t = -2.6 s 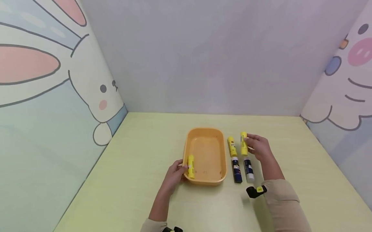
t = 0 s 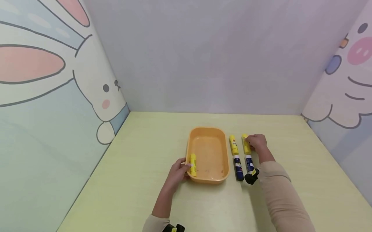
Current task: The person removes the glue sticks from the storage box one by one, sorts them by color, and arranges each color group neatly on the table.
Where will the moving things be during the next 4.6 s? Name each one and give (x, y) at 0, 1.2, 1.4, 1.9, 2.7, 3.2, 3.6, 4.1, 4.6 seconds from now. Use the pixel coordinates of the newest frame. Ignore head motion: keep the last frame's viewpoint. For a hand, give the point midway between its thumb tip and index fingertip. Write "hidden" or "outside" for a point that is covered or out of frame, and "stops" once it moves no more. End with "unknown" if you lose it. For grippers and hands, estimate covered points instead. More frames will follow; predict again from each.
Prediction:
right hand: (249, 140) (250, 134) (248, 134) (240, 135) (220, 145) (208, 153) (201, 156) (197, 161) (196, 160)

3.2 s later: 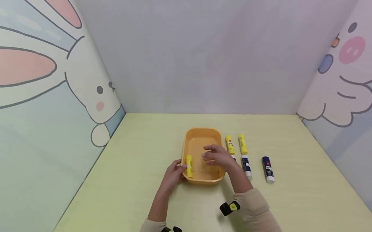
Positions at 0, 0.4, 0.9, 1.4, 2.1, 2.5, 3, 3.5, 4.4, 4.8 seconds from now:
yellow glue stick: (189, 166) (189, 166) (189, 166) (189, 166) (189, 166) (190, 166) (191, 165) (196, 163) (206, 156) (212, 155)
right hand: (203, 153) (196, 157) (192, 162) (191, 161) (189, 167) (190, 166) (192, 162) (195, 160) (206, 153) (213, 152)

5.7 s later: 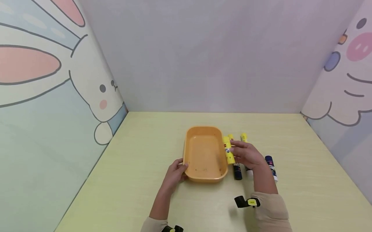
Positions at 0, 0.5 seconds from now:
yellow glue stick: (228, 150) (238, 148)
right hand: (231, 146) (242, 145)

